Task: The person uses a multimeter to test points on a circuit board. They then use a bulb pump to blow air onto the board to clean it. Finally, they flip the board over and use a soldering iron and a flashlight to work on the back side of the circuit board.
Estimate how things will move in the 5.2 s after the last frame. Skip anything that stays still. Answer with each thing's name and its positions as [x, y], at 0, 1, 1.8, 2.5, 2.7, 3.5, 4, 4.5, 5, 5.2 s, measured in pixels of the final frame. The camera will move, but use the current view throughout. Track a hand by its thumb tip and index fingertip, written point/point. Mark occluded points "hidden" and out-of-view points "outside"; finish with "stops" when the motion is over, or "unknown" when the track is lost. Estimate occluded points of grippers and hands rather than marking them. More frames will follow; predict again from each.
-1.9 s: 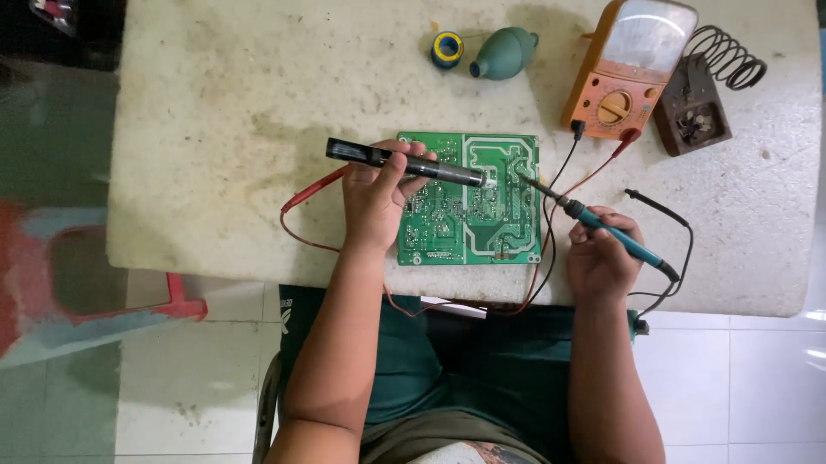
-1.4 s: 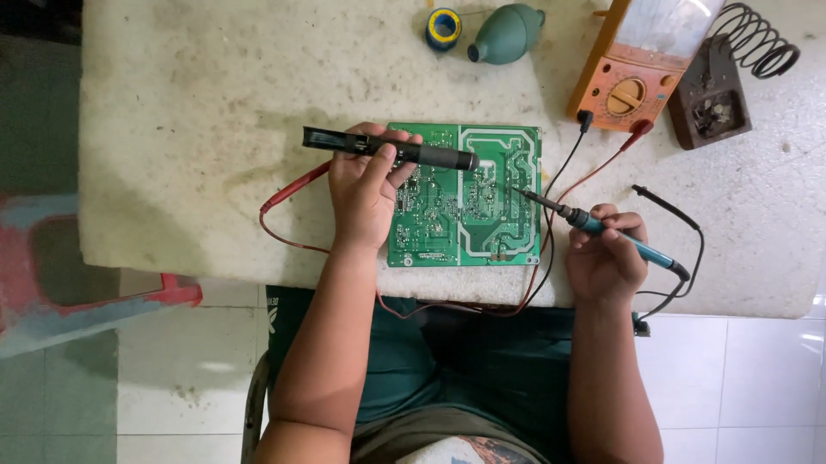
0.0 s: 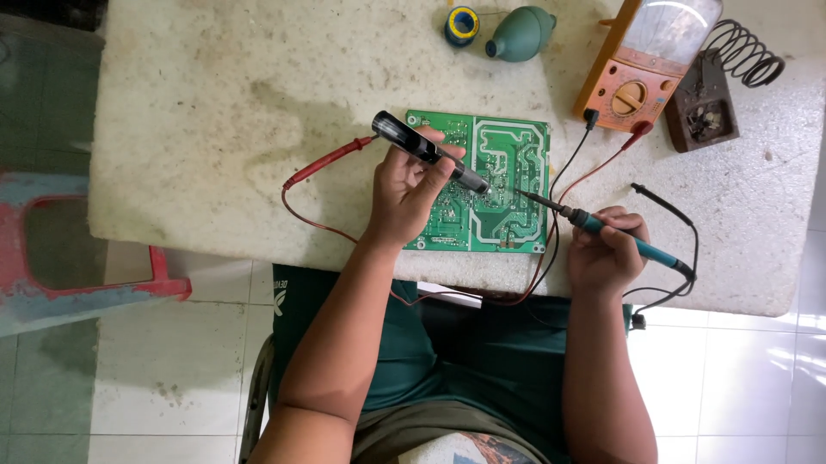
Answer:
black desoldering pump: [431, 153] [436, 153] [436, 153] [434, 151] [433, 152] [427, 155] [335, 199] [364, 197] [365, 185] [349, 191]
left hand: [449, 165]/[442, 141] [451, 162]/[439, 143] [452, 163]/[440, 141] [449, 160]/[437, 142] [450, 159]/[438, 143] [441, 158]/[431, 144] [280, 221]/[359, 208] [347, 191]/[383, 201] [366, 186]/[357, 164] [339, 188]/[356, 183]

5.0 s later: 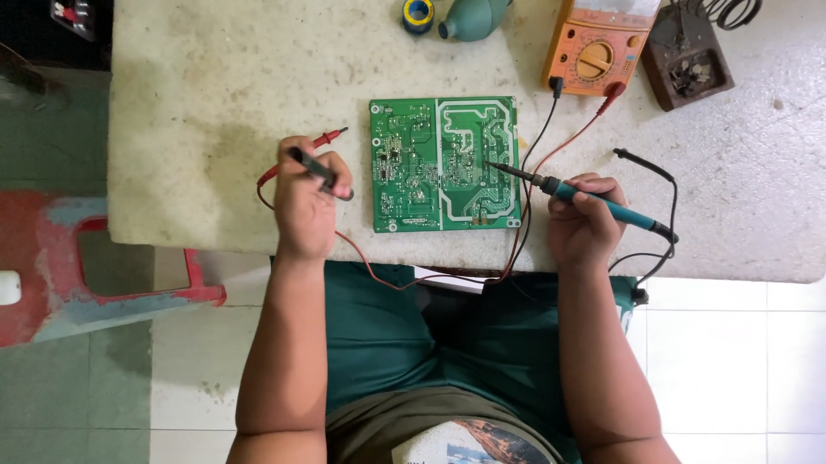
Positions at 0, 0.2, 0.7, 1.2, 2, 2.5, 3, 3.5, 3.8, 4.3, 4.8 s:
black desoldering pump: [320, 171] [300, 177] [255, 200] [252, 215] [311, 216] [288, 206] [315, 191] [352, 168] [396, 152] [396, 163] [400, 165]
teal soldering iron: [585, 198] [585, 199] [584, 211] [588, 207] [593, 205] [593, 204] [593, 204] [599, 212] stops
left hand: [321, 172]/[311, 152] [288, 174]/[309, 170] [297, 194]/[289, 186] [284, 220]/[276, 210] [304, 214]/[337, 224] [292, 206]/[296, 195] [319, 181]/[317, 175] [342, 158]/[340, 154] [393, 140]/[393, 139] [392, 155]/[398, 152] [408, 162]/[402, 155]
right hand: [575, 198]/[583, 191] [578, 200]/[586, 192] [592, 216]/[595, 199] [595, 214]/[597, 198] [597, 209]/[600, 196] [596, 209]/[601, 195] [596, 208]/[600, 191] [595, 212]/[603, 204] [591, 222]/[605, 219] [583, 219]/[596, 218] [586, 218]/[597, 216]

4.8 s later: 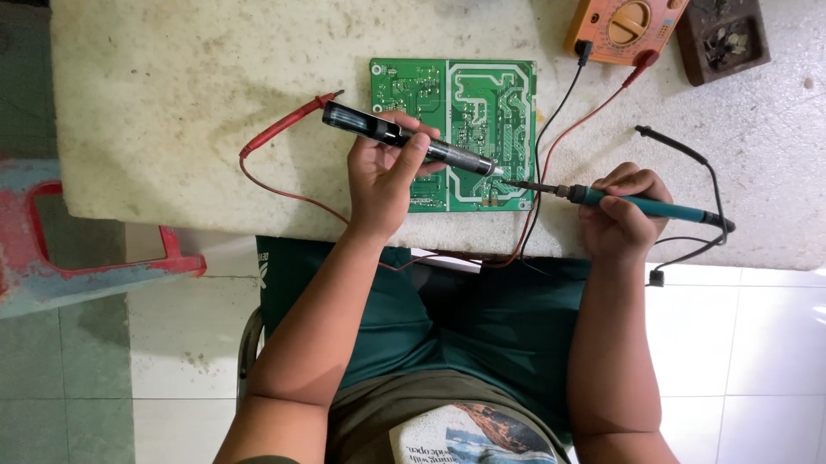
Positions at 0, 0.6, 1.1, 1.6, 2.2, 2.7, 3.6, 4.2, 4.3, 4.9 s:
black desoldering pump: [410, 140] [412, 142] [413, 144] [418, 146] [392, 149] [265, 203] [293, 170] [259, 174] [246, 179] [370, 130]
teal soldering iron: [618, 202] [616, 201] [617, 201] [614, 201] [616, 199] [626, 199] [619, 208] [618, 208] [615, 208] [595, 210]
left hand: [421, 138]/[413, 128] [426, 141]/[418, 131] [429, 143]/[421, 132] [438, 147]/[428, 135] [398, 142]/[397, 139] [195, 244]/[283, 205] [297, 160]/[302, 163] [293, 165]/[280, 159] [269, 168]/[255, 154] [365, 123]/[371, 119]
right hand: [603, 203]/[615, 201] [602, 200]/[615, 198] [602, 200]/[615, 200] [602, 200]/[614, 198] [607, 200]/[618, 198] [621, 202]/[631, 198] [614, 206]/[628, 207] [618, 206]/[630, 203] [616, 207]/[628, 202] [583, 207]/[592, 206]

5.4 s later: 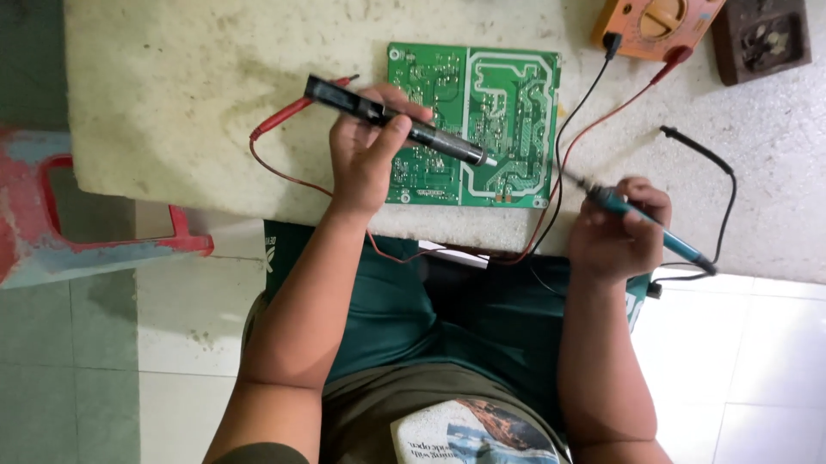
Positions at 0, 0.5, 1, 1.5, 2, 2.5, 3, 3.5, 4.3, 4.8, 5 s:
black desoldering pump: [399, 122] [404, 125] [405, 125] [412, 128] [420, 133] [417, 133] [346, 131] [268, 179] [280, 173] [311, 166] [396, 148]
teal soldering iron: [636, 219] [615, 234] [612, 238] [613, 236] [614, 236] [613, 235] [614, 236] [623, 231] [623, 229] [613, 210] [614, 211]
left hand: [405, 118]/[401, 103] [417, 128]/[402, 104] [419, 127]/[405, 104] [428, 134]/[411, 111] [433, 143]/[418, 121] [432, 141]/[415, 119] [337, 126]/[339, 114] [247, 177]/[293, 183] [285, 165]/[313, 175] [320, 157]/[294, 141] [409, 144]/[388, 131]
right hand: [629, 221]/[638, 203] [604, 231]/[618, 230] [592, 230]/[606, 233] [592, 228]/[605, 231] [592, 229]/[606, 232] [592, 229]/[605, 229] [598, 229]/[610, 229] [614, 222]/[625, 222] [611, 221]/[623, 220] [606, 213]/[610, 200] [614, 213]/[617, 202]

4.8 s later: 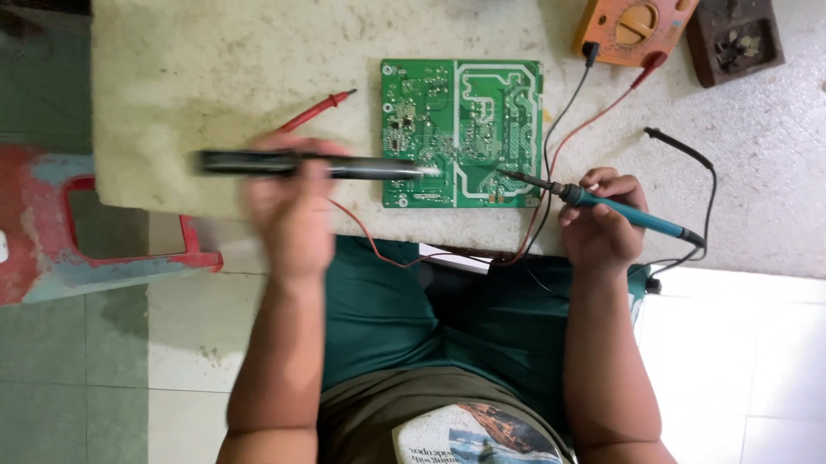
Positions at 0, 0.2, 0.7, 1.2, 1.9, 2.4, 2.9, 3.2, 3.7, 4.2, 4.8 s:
black desoldering pump: [312, 166] [390, 148] [272, 169] [295, 152] [295, 154] [250, 155] [268, 174] [268, 174] [254, 170] [245, 151] [205, 137]
left hand: [320, 158]/[296, 143] [401, 144]/[382, 133] [188, 181]/[286, 179] [286, 144]/[294, 119] [318, 158]/[322, 146] [239, 149]/[256, 142] [176, 185]/[281, 187] [181, 176]/[283, 180] [230, 170]/[232, 158] [266, 156]/[244, 120] [219, 131]/[205, 118]

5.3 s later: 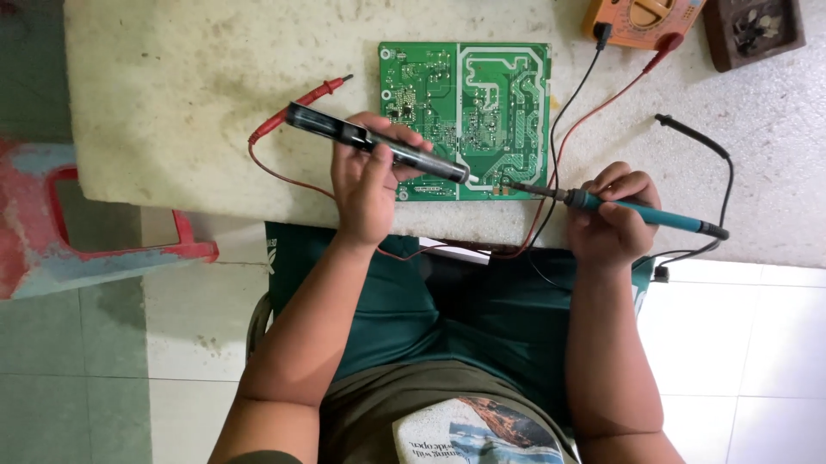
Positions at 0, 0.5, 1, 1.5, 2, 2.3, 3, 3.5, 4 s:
black desoldering pump: [379, 144] [393, 151] stops
left hand: [384, 145]/[383, 124] [407, 160]/[404, 136] [411, 160]/[408, 134] [416, 164]/[412, 136] stops
right hand: [602, 210]/[610, 203] [585, 210]/[596, 206] stops

